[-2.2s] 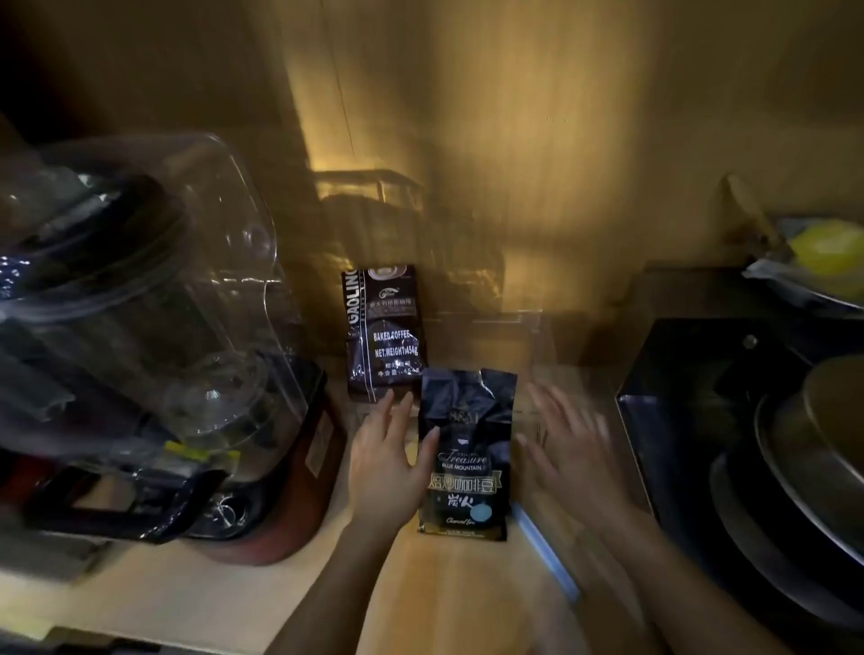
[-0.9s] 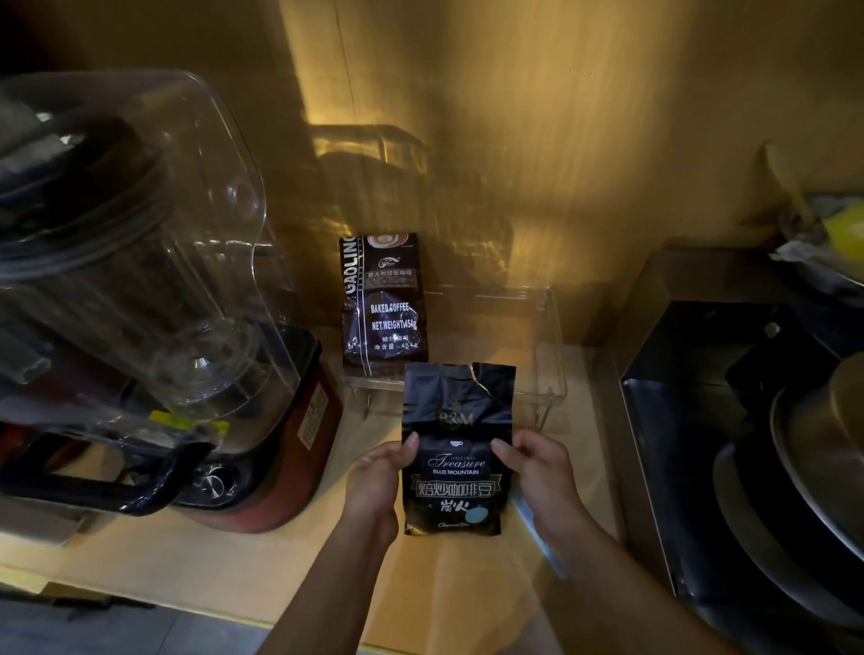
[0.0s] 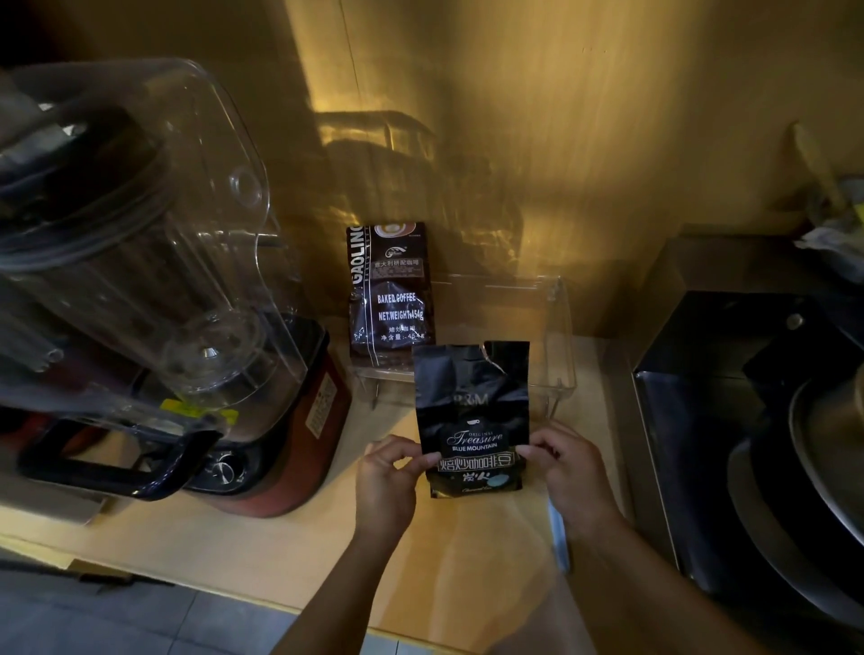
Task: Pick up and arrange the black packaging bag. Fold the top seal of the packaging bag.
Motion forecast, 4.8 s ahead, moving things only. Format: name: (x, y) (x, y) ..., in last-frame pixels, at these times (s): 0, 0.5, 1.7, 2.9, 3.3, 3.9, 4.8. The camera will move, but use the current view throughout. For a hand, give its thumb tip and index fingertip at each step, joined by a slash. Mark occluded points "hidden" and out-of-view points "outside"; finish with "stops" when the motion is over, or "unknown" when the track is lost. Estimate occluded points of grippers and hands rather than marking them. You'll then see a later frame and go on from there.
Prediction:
black coffee bag: (473, 425) (475, 435) (476, 453) (484, 480) (473, 479) (468, 478) (463, 477)
left hand: (437, 457)/(433, 462) (443, 461)/(435, 469) (445, 435)/(440, 442) (459, 443)/(458, 457) (459, 441)/(455, 445) (440, 435)/(440, 447) (447, 433)/(443, 441)
right hand: (517, 449)/(527, 464) (518, 456)/(527, 465) (517, 426)/(518, 431) (504, 453)/(505, 451) (482, 443)/(475, 441) (496, 442)/(493, 450) (498, 435)/(504, 452)

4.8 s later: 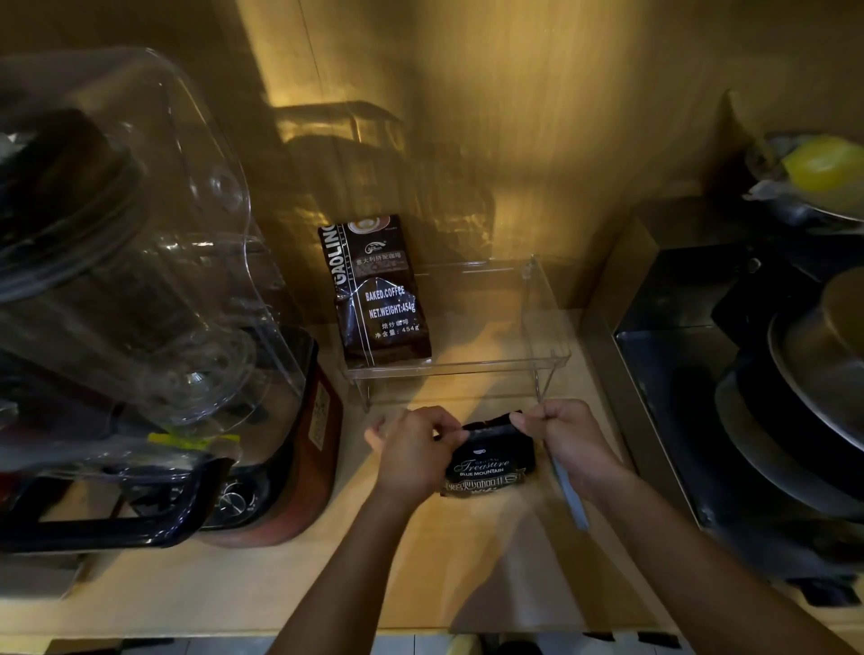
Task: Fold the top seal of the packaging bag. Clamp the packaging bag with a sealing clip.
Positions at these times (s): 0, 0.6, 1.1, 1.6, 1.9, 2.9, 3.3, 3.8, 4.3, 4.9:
light blue sealing clip: (568, 488) (568, 488) (577, 436) (567, 433) (567, 436) (612, 418) (578, 439) (567, 442) (563, 449) (520, 439)
left hand: (461, 419)/(459, 427) (498, 423)/(515, 429) (491, 430)/(520, 420) (514, 393)/(519, 404) (510, 404)/(517, 410) (506, 421)/(511, 422) (489, 420)/(495, 424) (484, 428)/(502, 425) (492, 433)/(506, 437) (482, 424)/(494, 427)
right hand: (510, 412)/(520, 427) (552, 455)/(559, 460) (562, 458)/(564, 453) (541, 447)/(543, 440) (540, 448)/(538, 429) (581, 430)/(587, 420) (557, 436)/(549, 417) (500, 440)/(510, 415) (533, 449)/(534, 434) (508, 436)/(508, 423)

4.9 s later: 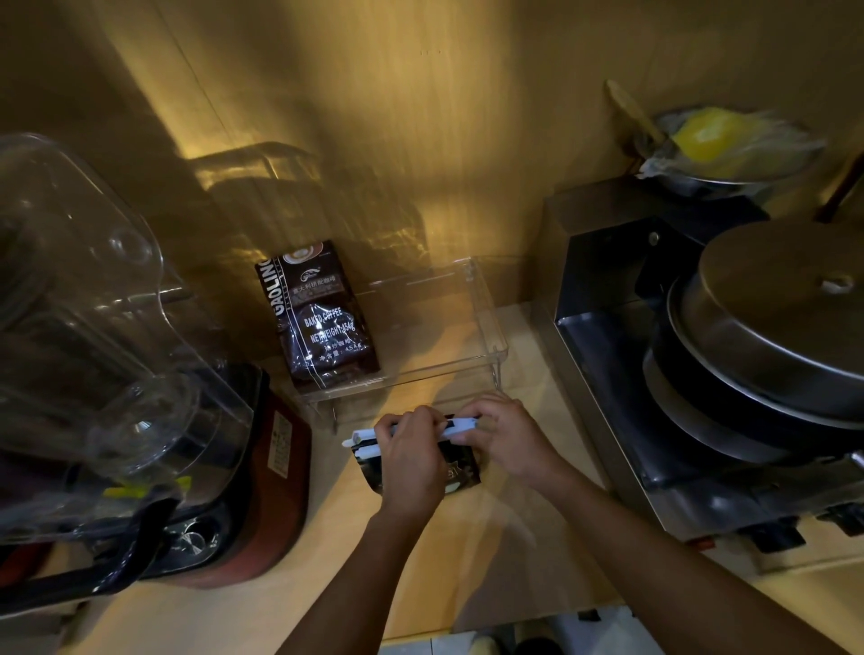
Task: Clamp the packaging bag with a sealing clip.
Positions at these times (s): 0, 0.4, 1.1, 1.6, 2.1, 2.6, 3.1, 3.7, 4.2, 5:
black coffee bag: (439, 463) (439, 464) (436, 465) (427, 464) (427, 464) (424, 467) (426, 465) (425, 470) stops
light blue sealing clip: (412, 436) (408, 445) (400, 444) (417, 437) (419, 439) (415, 442) (419, 437) (416, 447) (401, 451) (409, 454)
left hand: (428, 427)/(439, 428) (441, 424)/(448, 425) (452, 422)/(460, 420) (405, 440)/(400, 420) (401, 440)/(396, 426) (404, 454)/(392, 431) (404, 439)/(396, 423) (404, 450)/(397, 438) (389, 454)/(378, 439) (391, 457)/(384, 442)
right hand: (452, 436)/(452, 423) (456, 434)/(454, 421) (446, 437)/(446, 424) (445, 437)/(445, 421) (436, 437)/(435, 423) (439, 437)/(435, 423) (440, 434)/(440, 423) (423, 441)/(421, 429) (427, 443)/(424, 434) (434, 450)/(428, 430)

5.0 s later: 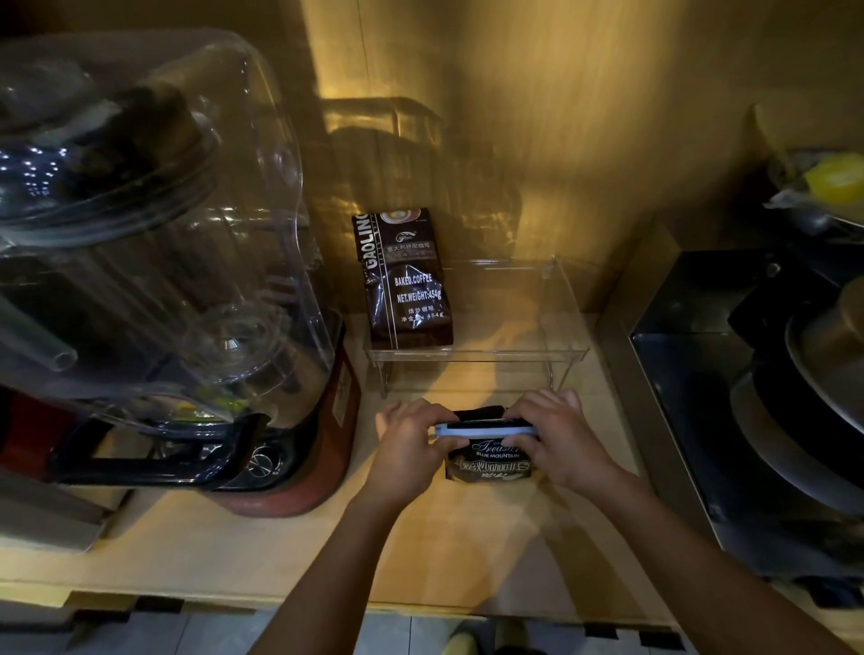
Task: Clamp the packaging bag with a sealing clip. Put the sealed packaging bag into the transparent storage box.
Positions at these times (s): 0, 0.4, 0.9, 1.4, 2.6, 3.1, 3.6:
black coffee bag: (489, 451) (500, 451) (492, 446) (493, 436) (518, 277) (514, 238) (513, 231)
light blue sealing clip: (479, 429) (491, 425) (489, 420) (487, 407) (513, 236) (508, 199) (508, 193)
left hand: (463, 427)/(457, 412) (475, 425)/(479, 414) (469, 422)/(431, 382) (454, 435)/(452, 444) (506, 289)/(479, 273) (506, 242)/(472, 231) (502, 232)/(463, 229)
right hand: (503, 431)/(500, 411) (509, 424)/(498, 412) (506, 426)/(524, 368) (528, 439)/(534, 442) (529, 314)/(554, 283) (526, 274)/(548, 239) (524, 256)/(549, 250)

